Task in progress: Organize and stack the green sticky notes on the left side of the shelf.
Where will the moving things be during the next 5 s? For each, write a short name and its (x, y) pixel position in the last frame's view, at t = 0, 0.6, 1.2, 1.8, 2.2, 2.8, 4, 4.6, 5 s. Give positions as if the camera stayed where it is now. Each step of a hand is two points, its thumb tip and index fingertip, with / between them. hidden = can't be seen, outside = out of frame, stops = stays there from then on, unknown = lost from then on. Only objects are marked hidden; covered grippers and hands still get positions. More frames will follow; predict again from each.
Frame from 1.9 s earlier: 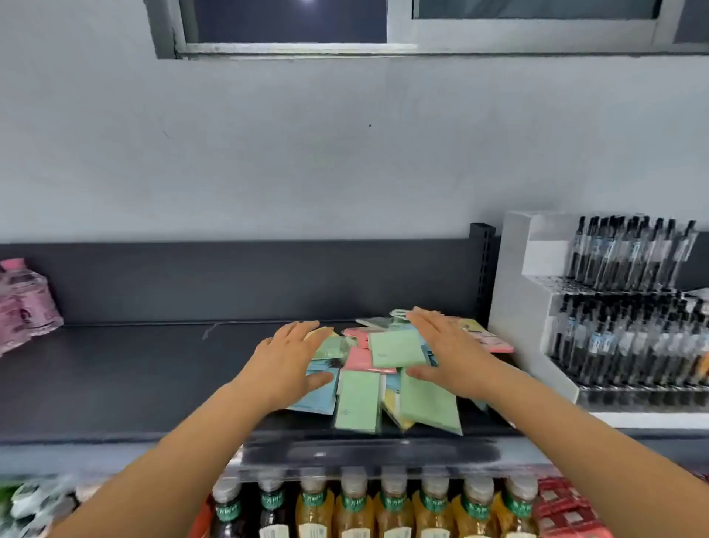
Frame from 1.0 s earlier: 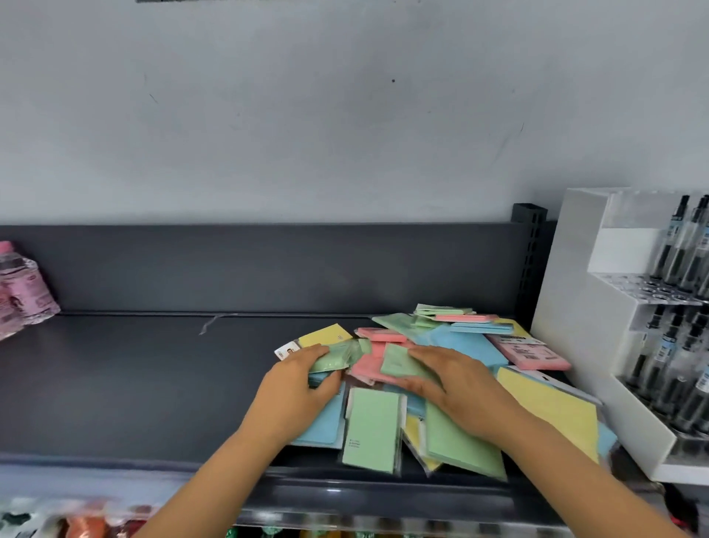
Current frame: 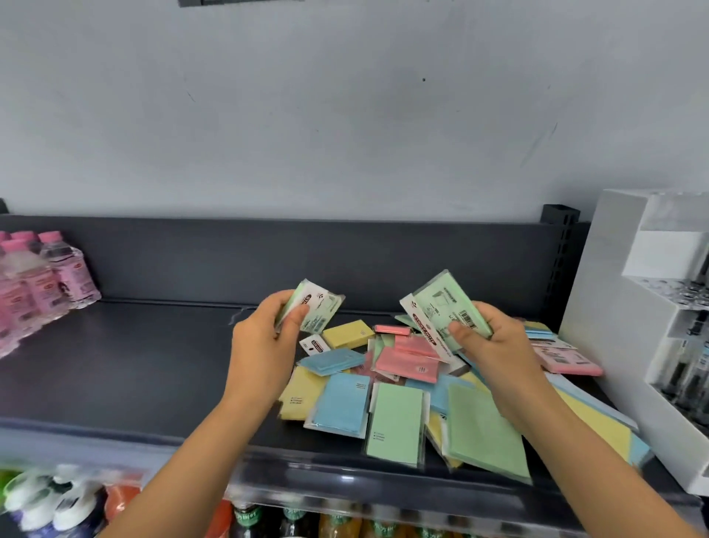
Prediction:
small green sticky note pack: (311, 306) (204, 343) (39, 333) (54, 295) (118, 303) (118, 305) (111, 311) stops
square green sticky note pack: (445, 314) (318, 339) (96, 335) (64, 292) (101, 268) (107, 269) (19, 341) (22, 329) (20, 323)
left hand: (300, 305)/(304, 293) (186, 345)/(192, 334) (2, 333)/(14, 320) (22, 296)/(37, 289) (87, 303)/(96, 300) (85, 315)/(107, 306) (10, 301)/(34, 304) (35, 349)/(46, 349) (56, 338)/(67, 330)
right hand: (447, 320)/(443, 306) (327, 342)/(314, 333) (143, 337)/(117, 326) (111, 295)/(91, 287) (137, 274)/(116, 266) (141, 276)/(121, 269) (32, 357)/(42, 336) (52, 346)/(63, 338) (90, 335)/(96, 324)

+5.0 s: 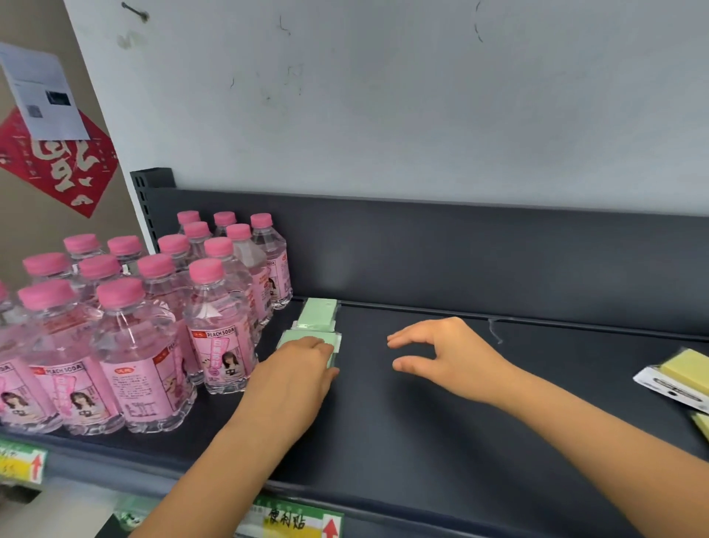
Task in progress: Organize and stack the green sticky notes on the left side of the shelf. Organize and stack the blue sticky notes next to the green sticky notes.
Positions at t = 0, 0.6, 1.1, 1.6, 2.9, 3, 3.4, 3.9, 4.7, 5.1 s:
square green sticky note pack: (310, 343) (301, 355) stops
blue sticky note pack: hidden hidden hidden hidden outside outside outside outside outside (652, 448)
blue sticky note pack: hidden hidden hidden hidden outside outside outside outside outside (498, 517)
left hand: (335, 360)/(329, 346) (325, 377)/(316, 354) (488, 406)/(483, 353) outside outside outside outside outside outside (446, 488)/(464, 484)
right hand: (392, 362)/(383, 344) (421, 383)/(412, 359) (668, 446)/(648, 404) outside outside outside outside outside outside (683, 441)/(677, 444)

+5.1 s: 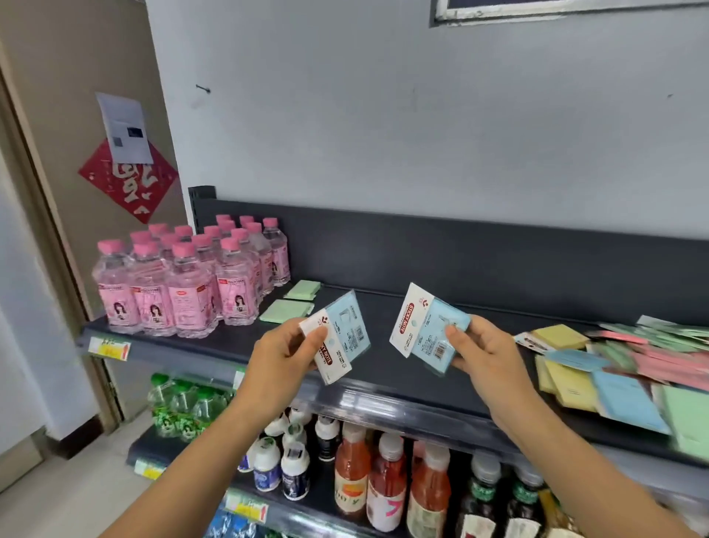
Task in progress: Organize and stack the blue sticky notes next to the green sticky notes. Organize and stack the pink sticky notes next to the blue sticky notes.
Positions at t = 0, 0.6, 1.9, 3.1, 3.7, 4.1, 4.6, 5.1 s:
blue sticky note pack: (430, 327) (393, 302) (387, 290) (350, 329) (351, 323) (354, 323) (340, 317) (340, 317)
blue sticky note pack: (336, 336) (306, 302) (344, 321) (326, 331) (329, 327) (327, 325) (324, 323) hidden
left hand: (320, 329)/(329, 329) (301, 294)/(302, 304) (343, 335)/(354, 322) (323, 339)/(340, 315) (326, 324)/(342, 321) (331, 321)/(347, 300) (421, 343)/(438, 323) (671, 414)/(679, 384)
right hand: (447, 326)/(437, 322) (399, 296)/(390, 292) (383, 281)/(378, 280) (356, 333)/(342, 320) (355, 339)/(349, 314) (351, 330)/(355, 306) (476, 345)/(483, 322) outside

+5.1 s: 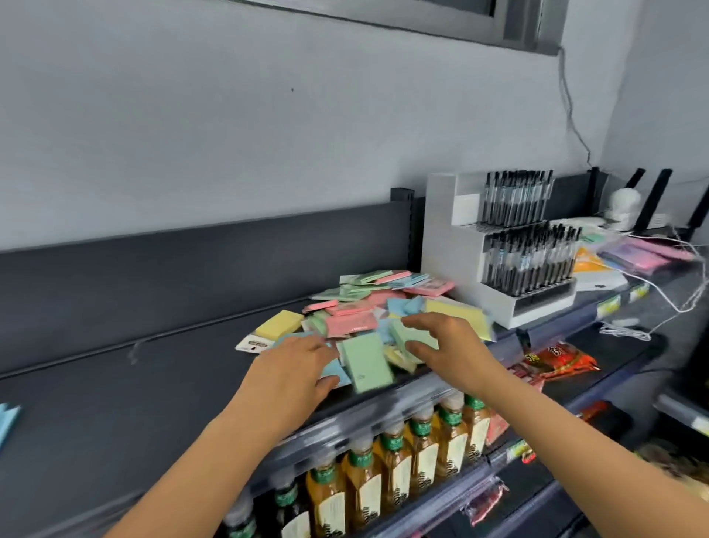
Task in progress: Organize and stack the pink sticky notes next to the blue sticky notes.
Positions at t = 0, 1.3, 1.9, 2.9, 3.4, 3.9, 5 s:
green sticky note pack: (371, 277) (379, 269) (340, 245) (245, 339) (17, 469) outside outside
pink sticky note pack: (393, 277) (391, 280) (385, 250) (302, 296) (151, 379) (12, 434) outside
left hand: (344, 367)/(347, 336) (374, 286)/(370, 280) (326, 249)/(324, 256) (223, 354)/(233, 339) outside outside outside
right hand: (406, 341)/(400, 316) (389, 287)/(388, 275) (392, 251)/(392, 254) (316, 292)/(311, 294) (171, 372)/(156, 375) (31, 426)/(9, 421) outside

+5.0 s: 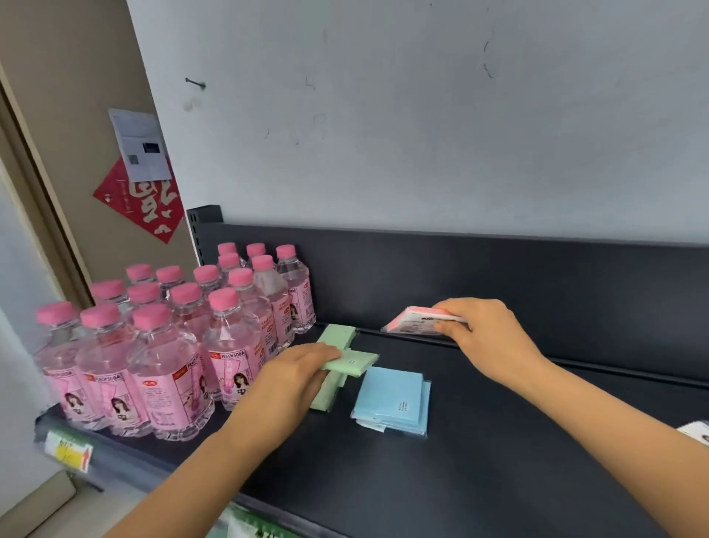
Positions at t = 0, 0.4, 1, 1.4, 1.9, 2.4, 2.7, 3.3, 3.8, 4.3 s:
green sticky note pack: (350, 362) (354, 343) (362, 363) (341, 382) (337, 378) (318, 373) stops
pink sticky note pack: (422, 322) (432, 326) (439, 349) (430, 348) (424, 357) (455, 351) (496, 359) (492, 424) (484, 415) (502, 430)
left hand: (324, 376)/(338, 357) (321, 355)/(311, 332) (304, 362)/(316, 348) (287, 392)/(322, 375) (319, 395)/(333, 370) (343, 392)/(348, 363) (379, 413)/(386, 380) (395, 436)/(399, 386) (412, 436)/(423, 378) (409, 438)/(428, 380)
right hand: (437, 319)/(424, 314) (431, 330)/(421, 328) (432, 358)/(422, 357) (424, 356)/(414, 352) (418, 365)/(407, 356) (453, 356)/(442, 354) (509, 369)/(492, 349) (472, 453)/(480, 410) (474, 436)/(479, 402) (516, 429)/(494, 399)

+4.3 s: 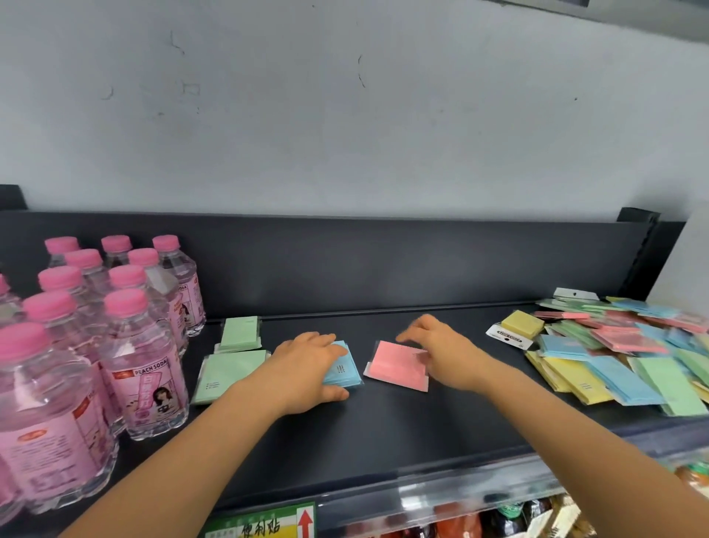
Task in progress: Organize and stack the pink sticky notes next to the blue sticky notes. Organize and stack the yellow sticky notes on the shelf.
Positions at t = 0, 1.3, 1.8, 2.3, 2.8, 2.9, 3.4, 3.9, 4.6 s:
blue sticky note pack: hidden hidden hidden (640, 307) (640, 307) (640, 307) (641, 312) (605, 310) (658, 258)
pink sticky note pack: hidden hidden hidden hidden (668, 329) (668, 329) (640, 327) (618, 326) outside
left hand: (349, 390)/(349, 341) (402, 384)/(385, 367) (400, 379)/(391, 362) (528, 381)/(514, 353) (693, 375)/(663, 346) (697, 369)/(666, 344) (661, 319)/(632, 306) (625, 311)/(602, 298) outside
right hand: (418, 355)/(397, 341) (412, 366)/(423, 365) (415, 356)/(428, 355) (571, 354)/(567, 350) outside outside (697, 318)/(692, 303) (653, 316)/(642, 306) outside

